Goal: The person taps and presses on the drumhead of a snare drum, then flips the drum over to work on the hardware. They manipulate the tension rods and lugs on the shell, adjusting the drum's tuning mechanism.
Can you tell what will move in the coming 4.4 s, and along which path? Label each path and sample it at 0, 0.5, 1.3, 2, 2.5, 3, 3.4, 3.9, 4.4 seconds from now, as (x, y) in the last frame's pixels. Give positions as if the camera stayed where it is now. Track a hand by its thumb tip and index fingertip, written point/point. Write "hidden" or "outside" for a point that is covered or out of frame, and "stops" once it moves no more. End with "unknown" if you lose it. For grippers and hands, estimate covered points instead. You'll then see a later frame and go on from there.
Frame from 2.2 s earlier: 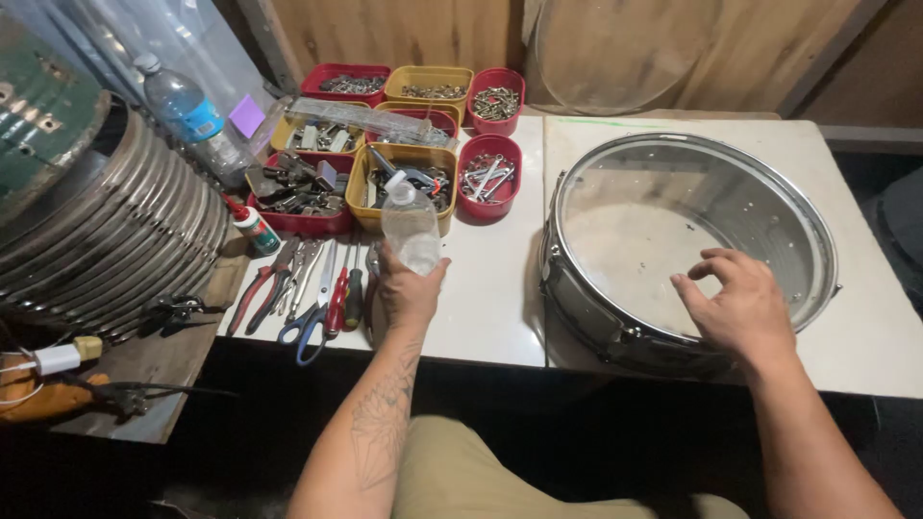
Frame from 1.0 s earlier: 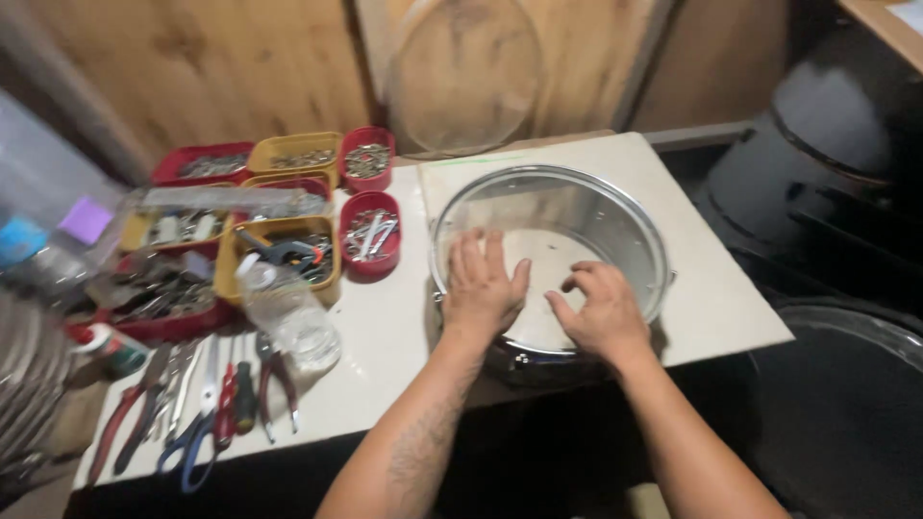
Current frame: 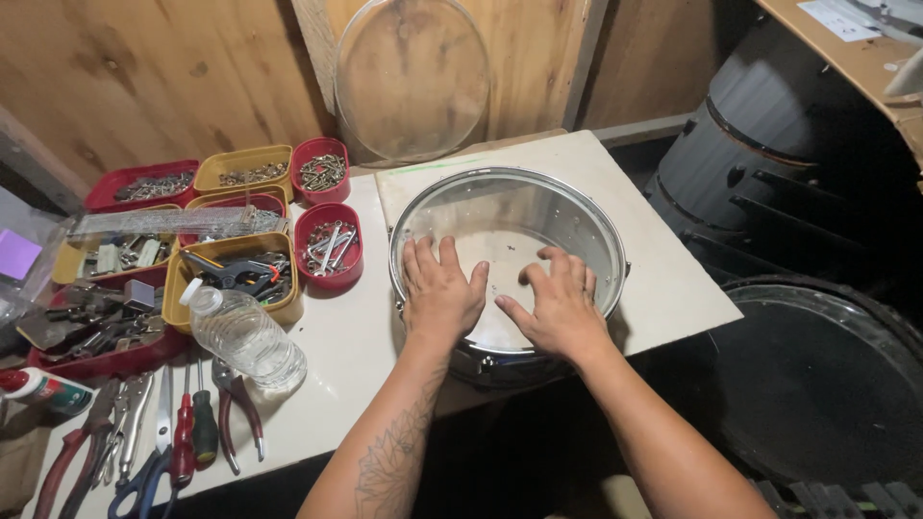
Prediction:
right hand: (498, 301)/(525, 287) (498, 302)/(527, 295) (499, 301)/(526, 296) (503, 298)/(522, 286) (516, 366)/(522, 320) (521, 385)/(521, 335) (515, 380)/(519, 330) (510, 374)/(512, 326) (525, 279)/(532, 255)

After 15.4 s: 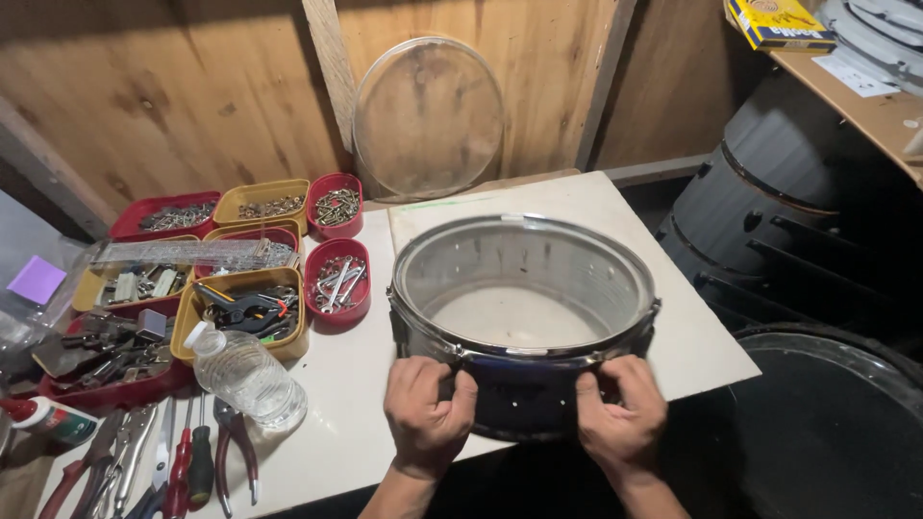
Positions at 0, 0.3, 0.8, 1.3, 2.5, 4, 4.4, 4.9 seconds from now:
snare drum with clear head: (522, 323) (537, 345) (541, 349) (537, 346) (526, 313) stops
left hand: (457, 368)/(453, 383) (467, 376)/(458, 388) (476, 374)/(465, 394) (469, 374)/(460, 392) (462, 395)/(458, 391) (478, 294)/(454, 284) (480, 285)/(448, 269) (480, 287)/(449, 271)
right hand: (591, 370)/(593, 382) (614, 381)/(619, 404) (622, 380)/(628, 403) (614, 380)/(621, 402) (574, 407)/(577, 407) (599, 280)/(600, 280) (585, 285)/(592, 282) (588, 287)/(594, 280)

